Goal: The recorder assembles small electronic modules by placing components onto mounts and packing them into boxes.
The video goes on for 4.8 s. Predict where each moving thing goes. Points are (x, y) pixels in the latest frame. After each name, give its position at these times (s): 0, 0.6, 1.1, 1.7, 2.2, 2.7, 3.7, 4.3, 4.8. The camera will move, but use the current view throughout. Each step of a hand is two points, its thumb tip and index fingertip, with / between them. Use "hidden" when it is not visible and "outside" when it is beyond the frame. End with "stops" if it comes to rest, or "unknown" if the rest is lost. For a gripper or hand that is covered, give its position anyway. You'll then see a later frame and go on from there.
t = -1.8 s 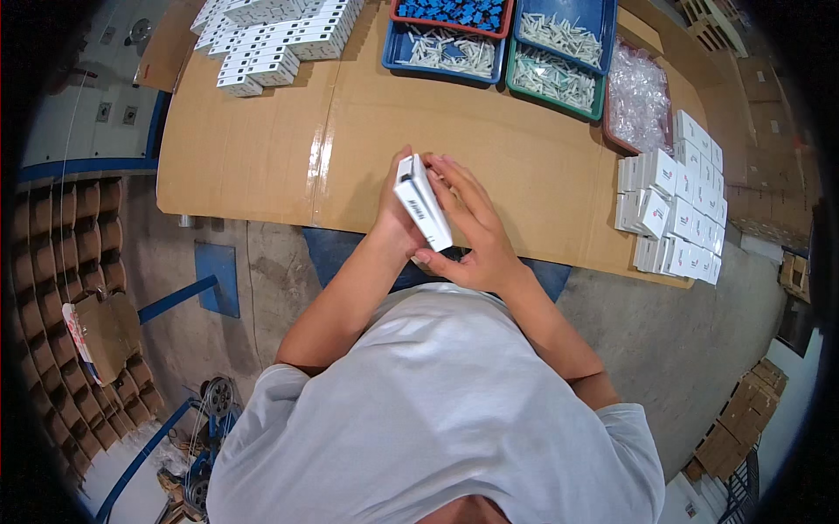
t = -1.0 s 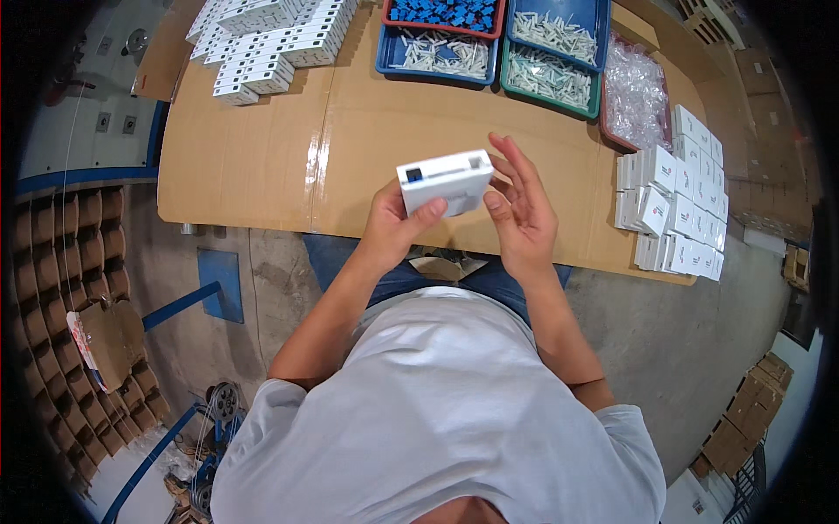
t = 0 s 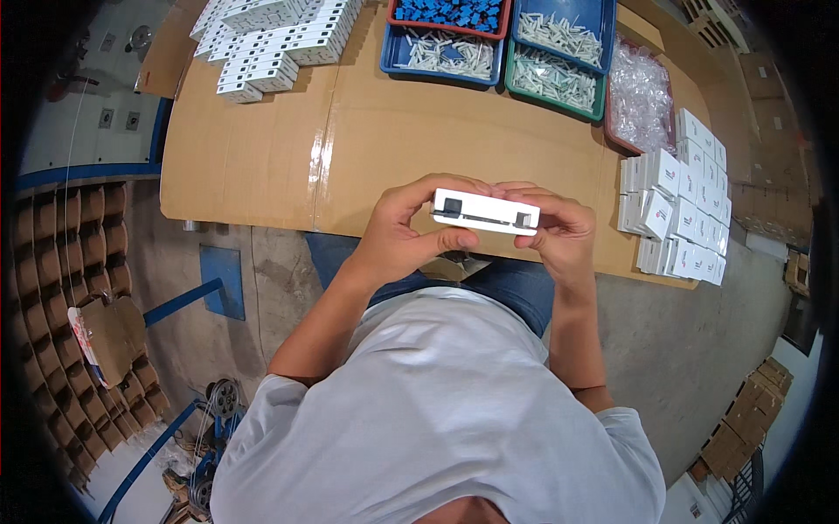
white square plastic module: (485, 212) (483, 214) (479, 203) (488, 209) (487, 206) (484, 201) (475, 199) (477, 196) (484, 202)
left hand: (476, 242)/(483, 187) (473, 241)/(481, 198) (473, 227)/(473, 180) (470, 228)/(471, 189) (472, 224)/(469, 184) (475, 225)/(475, 175) (473, 215)/(479, 183) (462, 210)/(465, 178) (455, 215)/(459, 180)
right hand: (512, 247)/(506, 201) (507, 242)/(504, 202) (506, 226)/(503, 192) (510, 233)/(510, 195) (500, 234)/(507, 192) (506, 225)/(508, 190) (484, 214)/(488, 183) (478, 208)/(494, 159) (484, 226)/(493, 185)

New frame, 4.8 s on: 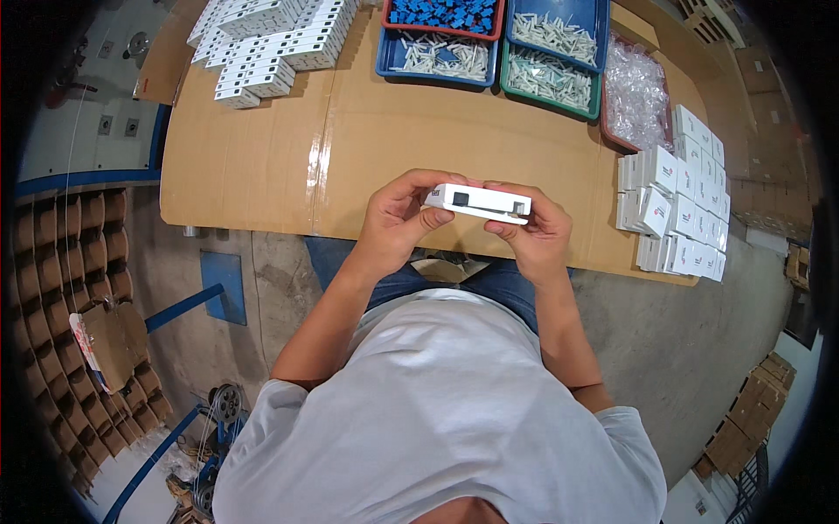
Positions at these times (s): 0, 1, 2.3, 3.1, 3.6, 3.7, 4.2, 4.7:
white square plastic module: (480, 203) (471, 209) (473, 197) (471, 187) (462, 193) (458, 194) (336, 66) (250, 28)
left hand: (451, 216)/(455, 181) (478, 231)/(484, 188) (452, 172)/(483, 185) (456, 191)/(461, 179) (393, 168)/(385, 159) (354, 160)/(342, 150) (322, 163)/(303, 155) (329, 163)/(307, 157)
right hand: (481, 227)/(489, 186) (489, 223)/(497, 169) (455, 235)/(503, 139) (484, 188)/(488, 165) (475, 202)/(478, 184) (472, 198)/(474, 177) (352, 72)/(356, 44) (250, 37)/(244, 28)

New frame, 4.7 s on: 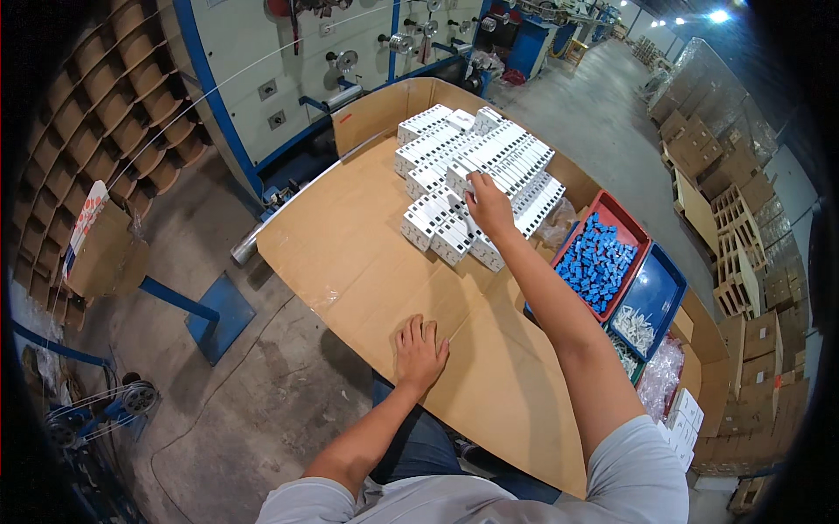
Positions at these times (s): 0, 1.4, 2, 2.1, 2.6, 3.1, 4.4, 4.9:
right hand: (467, 194)/(470, 182) (462, 190)/(462, 166) (464, 184)/(463, 168) (464, 184)/(462, 166) (469, 186)/(457, 164) (472, 195)/(450, 164) (474, 194)/(463, 161) (473, 189)/(454, 165)

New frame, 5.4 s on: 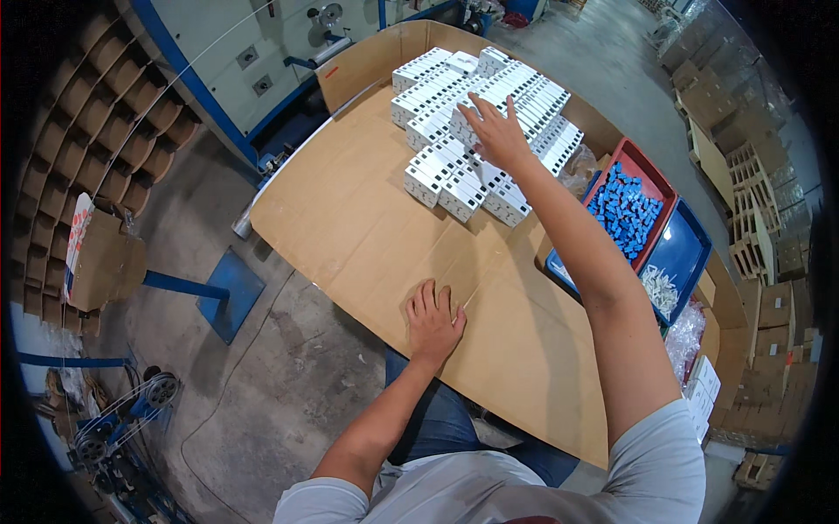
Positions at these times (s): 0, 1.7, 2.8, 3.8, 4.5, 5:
white square plastic module: hidden (652, 423) (649, 427) (637, 436) (607, 411) (607, 422)
left hand: (460, 307)/(445, 288) (437, 294)/(425, 274) (506, 389)/(515, 367) (582, 442)/(605, 399) (590, 377)/(596, 416) (610, 397)/(599, 399)
right hand: (480, 143)/(462, 105) (581, 413)/(583, 406) (641, 434)/(629, 437) (639, 440)/(634, 430) (596, 430)/(613, 411) (595, 427)/(616, 405)

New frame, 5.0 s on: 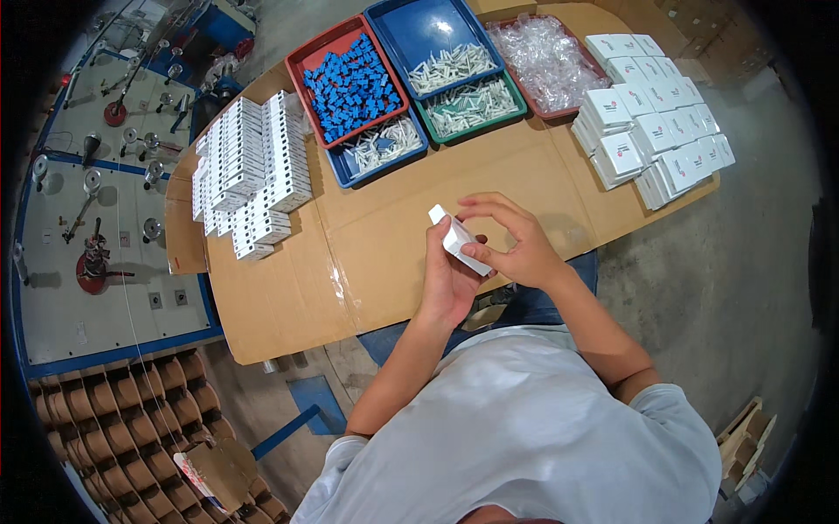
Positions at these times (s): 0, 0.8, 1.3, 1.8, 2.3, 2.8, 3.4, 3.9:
white square plastic module: (460, 241) (458, 234) (459, 237) (459, 241) (462, 242) (460, 247) (447, 248) (449, 286)
left hand: (442, 218)/(470, 218) (448, 229)/(475, 224) (452, 232)/(473, 227) (448, 236)/(471, 228) (450, 239)/(474, 230) (448, 243)/(473, 234) (439, 245)/(446, 219) (484, 303)/(418, 239)
right hand: (468, 253)/(462, 214) (470, 263)/(452, 216) (472, 268)/(454, 218) (473, 275)/(452, 224) (481, 270)/(455, 227) (480, 271)/(455, 230) (495, 236)/(479, 213) (494, 256)/(491, 264)

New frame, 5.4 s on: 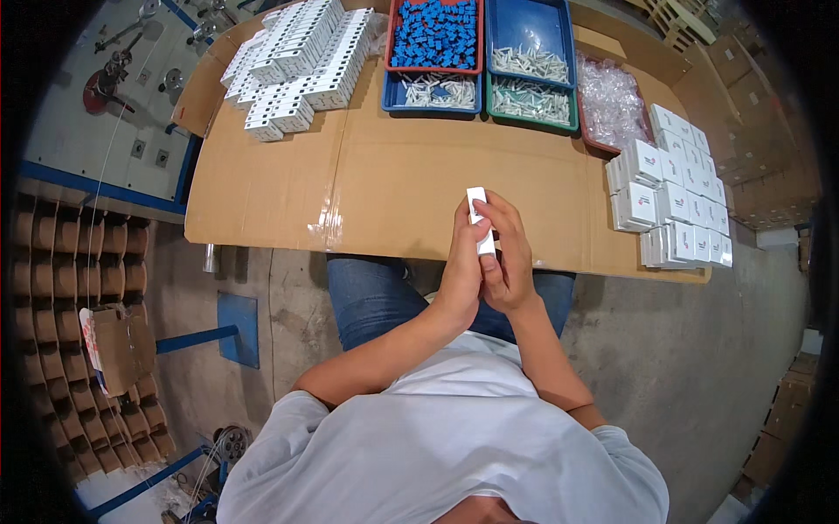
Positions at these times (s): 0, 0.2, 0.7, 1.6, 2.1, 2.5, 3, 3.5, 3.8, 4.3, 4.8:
white square plastic module: (481, 221) (489, 212) (529, 206) (466, 204) (464, 215) (461, 212) (466, 215) (465, 217) (463, 217) (462, 218) (453, 220)
left hand: (474, 217)/(478, 196) (489, 214)/(489, 196) (520, 202)/(533, 204) (462, 203)/(469, 190) (469, 202)/(455, 171) (455, 201)/(466, 193) (465, 219)/(464, 200) (459, 221)/(473, 204) (457, 220)/(470, 208) (453, 219)/(469, 212) (452, 224)/(453, 197)
right hand: (480, 257)/(480, 203) (493, 244)/(491, 194) (534, 229)/(528, 190) (476, 224)/(463, 189) (466, 231)/(485, 165) (447, 255)/(460, 186) (464, 249)/(462, 197) (467, 246)/(462, 201) (468, 244)/(461, 204) (470, 240)/(459, 206) (499, 218)/(474, 193)

